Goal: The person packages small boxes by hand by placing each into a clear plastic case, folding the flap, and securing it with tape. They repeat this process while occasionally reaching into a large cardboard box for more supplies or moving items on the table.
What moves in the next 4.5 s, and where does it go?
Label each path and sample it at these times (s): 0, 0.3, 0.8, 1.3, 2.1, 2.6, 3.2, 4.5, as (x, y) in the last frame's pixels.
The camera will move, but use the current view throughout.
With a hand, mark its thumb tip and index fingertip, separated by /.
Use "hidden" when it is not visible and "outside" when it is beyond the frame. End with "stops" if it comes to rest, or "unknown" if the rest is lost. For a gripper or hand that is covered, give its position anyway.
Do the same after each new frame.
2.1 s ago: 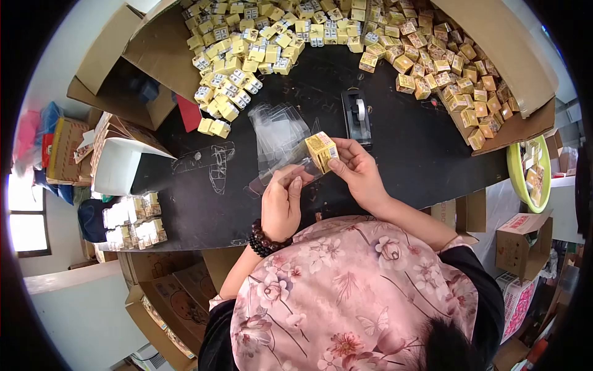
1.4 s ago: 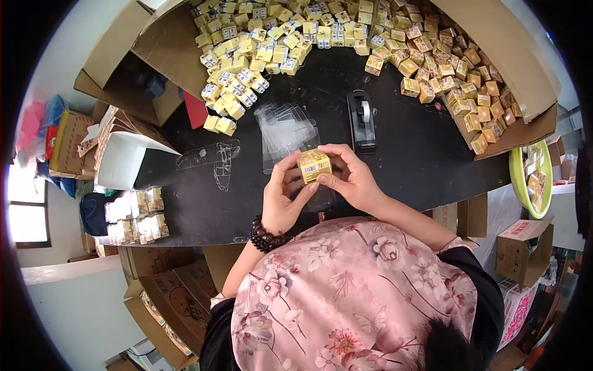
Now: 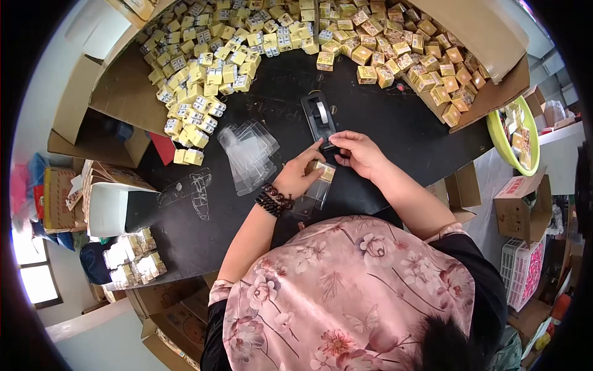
small orange-yellow printed box: (323, 172) (324, 171) (315, 169) (263, 235) (239, 209) (266, 219) (295, 224) (312, 186)
clear plastic case: (318, 185) (319, 184) (311, 173) (278, 225) (243, 197) (269, 208) (288, 211) (313, 174)
pale yellow keychain toy: (242, 83) (242, 83) (242, 83) (242, 83) (238, 189) (268, 203) (280, 205) (314, 167)
left hand: (320, 173)/(322, 162) (319, 171)/(321, 160) (315, 187)/(320, 175) (265, 241)/(259, 213) (246, 213)/(223, 185) (284, 223)/(260, 187) (263, 198)/(284, 181) (307, 161)/(316, 145)
right hand: (333, 140)/(332, 140) (335, 155)/(335, 156) (331, 170)/(328, 179) (245, 103)/(249, 90) (245, 192)/(237, 171) (281, 196)/(276, 192) (292, 206)/(282, 186) (334, 141)/(332, 138)

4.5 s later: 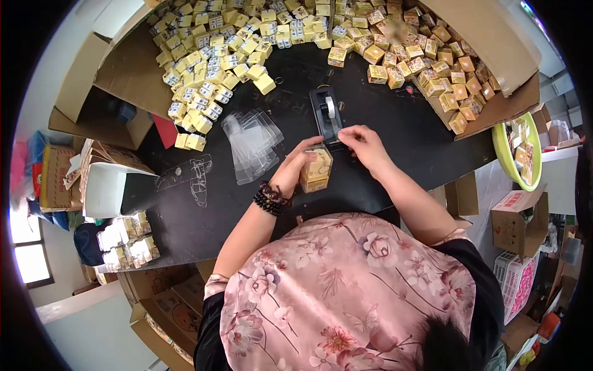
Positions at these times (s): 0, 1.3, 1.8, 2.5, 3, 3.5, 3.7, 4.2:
small orange-yellow printed box: (314, 180) (310, 209) (147, 230) (140, 229) (140, 229) (140, 229) (140, 229) hidden
clear plastic case: (316, 169) (308, 196) (142, 225) (140, 223) (140, 223) (140, 223) (140, 223) hidden
pale yellow keychain toy: (318, 161) (305, 187) (140, 221) (138, 218) (138, 218) (138, 218) (138, 218) hidden
clear plastic case: hidden hidden hidden hidden (249, 163) (268, 182) (278, 192) (311, 218)
left hand: (312, 155)/(322, 140) (290, 183)/(306, 175) (151, 223)/(139, 227) (239, 156)/(211, 154) (248, 162)/(225, 157) (272, 189)/(250, 170) (280, 200)/(274, 195) (298, 228)/(299, 224)
right hand: (340, 137)/(338, 134) (309, 190)/(312, 168) (277, 201)/(265, 185) (275, 195)/(269, 189) (286, 194)/(282, 186) (283, 182)/(282, 186) (289, 195)/(283, 189) (312, 197)/(305, 173)

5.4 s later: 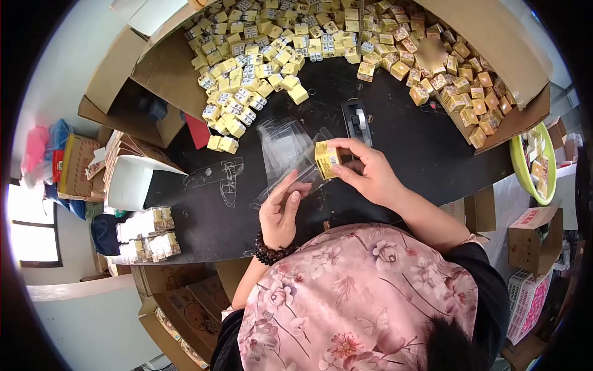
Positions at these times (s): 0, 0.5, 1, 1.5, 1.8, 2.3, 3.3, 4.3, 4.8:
small orange-yellow printed box: (327, 160) (319, 166) (319, 163) (313, 186) (312, 190) (302, 193) (254, 199) (294, 199) (306, 199)
clear plastic case: (298, 176) (290, 182) (317, 175) (315, 198) (312, 202) (303, 203) (257, 187) (297, 190) (309, 191)
pale yellow keychain toy: (297, 94) (297, 94) (297, 94) (297, 94) (297, 94) (297, 94) (288, 108) (301, 182) (312, 184)
left hand: (299, 195)/(294, 169) (300, 190)/(305, 184) (295, 225)/(296, 212) (314, 199)/(302, 178) (311, 197)/(292, 178) (302, 202)/(286, 177) (244, 205)/(253, 186) (310, 198)/(281, 175) (319, 204)/(290, 176)
right hand: (336, 168)/(328, 145) (330, 174)/(325, 153) (327, 173)/(332, 145) (321, 184)/(327, 181) (314, 186)/(307, 178) (304, 181)/(302, 181) (288, 107)/(282, 106) (317, 187)/(316, 184) (317, 180)/(319, 176)

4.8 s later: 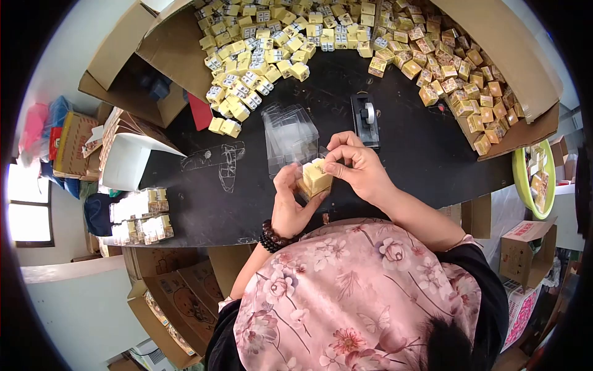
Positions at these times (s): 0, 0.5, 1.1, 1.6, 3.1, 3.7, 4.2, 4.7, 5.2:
small orange-yellow printed box: (310, 189) (327, 192) (339, 202) (345, 203) (349, 201) (293, 206) (293, 213) (340, 181) (350, 166)
clear plastic case: (314, 181) (323, 181) (338, 191) (346, 193) (347, 190) (291, 194) (291, 200) (340, 169) (346, 154)
pale yellow keychain toy: (317, 174) (320, 173) (339, 183) (348, 183) (347, 180) (286, 184) (285, 190) (339, 162) (344, 145)
left hand: (322, 195)/(295, 164) (329, 195)/(305, 162) (337, 197)/(320, 167) (348, 195)/(340, 165) (348, 194)/(341, 166) (288, 200)/(295, 179) (275, 218)/(293, 183) (349, 176)/(344, 151) (353, 149)/(351, 136)
right hand: (323, 170)/(326, 166) (330, 175)/(326, 158) (338, 174)/(337, 168) (357, 176)/(346, 170) (352, 173)/(356, 167) (288, 177)/(285, 171) (288, 182)/(285, 175) (377, 140)/(376, 138) (376, 157)/(375, 160)

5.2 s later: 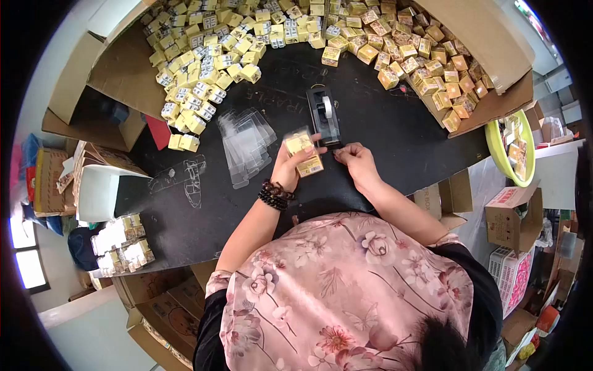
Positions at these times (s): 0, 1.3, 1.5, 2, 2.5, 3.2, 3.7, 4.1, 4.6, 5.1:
small orange-yellow printed box: (309, 165) (115, 268) hidden hidden hidden hidden hidden hidden hidden hidden
clear plastic case: (304, 153) (111, 267) hidden hidden hidden hidden hidden hidden hidden hidden
pale yellow keychain toy: (299, 145) (107, 265) hidden hidden hidden hidden hidden hidden hidden hidden
small orange-yellow printed box: (388, 79) (388, 79) (388, 79) (388, 79) (388, 79) (388, 79) (388, 79) (389, 76) (288, 167) (296, 142)
clear plastic case: hidden hidden hidden (254, 158) (254, 180) (269, 181) (304, 194) (326, 207) (261, 142) (250, 181)
left hand: (310, 148)/(307, 134) (122, 261)/(112, 264) (116, 243)/(109, 248) (253, 155)/(222, 149) (251, 180)/(222, 162) (268, 187)/(252, 179) (296, 209)/(292, 207) (303, 229)/(313, 218) (288, 188)/(260, 147) (257, 202)/(244, 174)
right hand: (338, 150)/(337, 154) (264, 200)/(271, 197) (266, 197)/(272, 195) (280, 190)/(287, 188) (267, 175)/(266, 165) (289, 180)/(293, 179) (306, 213)/(286, 204) (380, 81)/(392, 71) (305, 161)/(287, 147) (296, 151)/(290, 124)

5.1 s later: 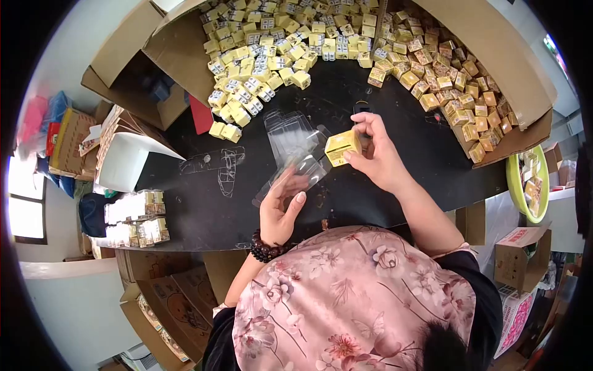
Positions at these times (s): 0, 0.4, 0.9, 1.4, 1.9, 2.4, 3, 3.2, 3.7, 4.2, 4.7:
small orange-yellow printed box: (343, 148) (328, 167) (323, 167) (320, 162) (312, 194) (316, 189) (280, 178) (274, 192) (267, 191) (303, 198) (308, 198)
clear plastic case: (298, 174) (296, 181) (292, 181) (313, 174) (312, 206) (316, 199) (299, 185) (293, 187) (269, 174) (298, 188) (304, 187)
pale yellow keychain toy: (301, 80) (301, 80) (301, 80) (301, 80) (301, 80) (301, 80) (301, 80) (299, 77) (306, 117) (298, 177) (303, 177)
left hand: (302, 195)/(293, 168) (300, 194)/(303, 175) (303, 191)/(306, 185) (314, 211)/(324, 194) (310, 207)/(306, 179) (316, 199)/(298, 173) (276, 176)/(270, 170) (269, 188)/(272, 171) (266, 188)/(262, 172) (304, 200)/(288, 172) (311, 199)/(294, 172)
right hand: (348, 154)/(346, 128) (334, 168)/(328, 150) (331, 169)/(332, 146) (333, 168)/(334, 146) (320, 191)/(316, 184) (321, 175)/(314, 171) (318, 92)/(318, 82) (296, 84)/(301, 68) (315, 114)/(298, 104) (311, 189)/(302, 174) (313, 181)/(309, 177)

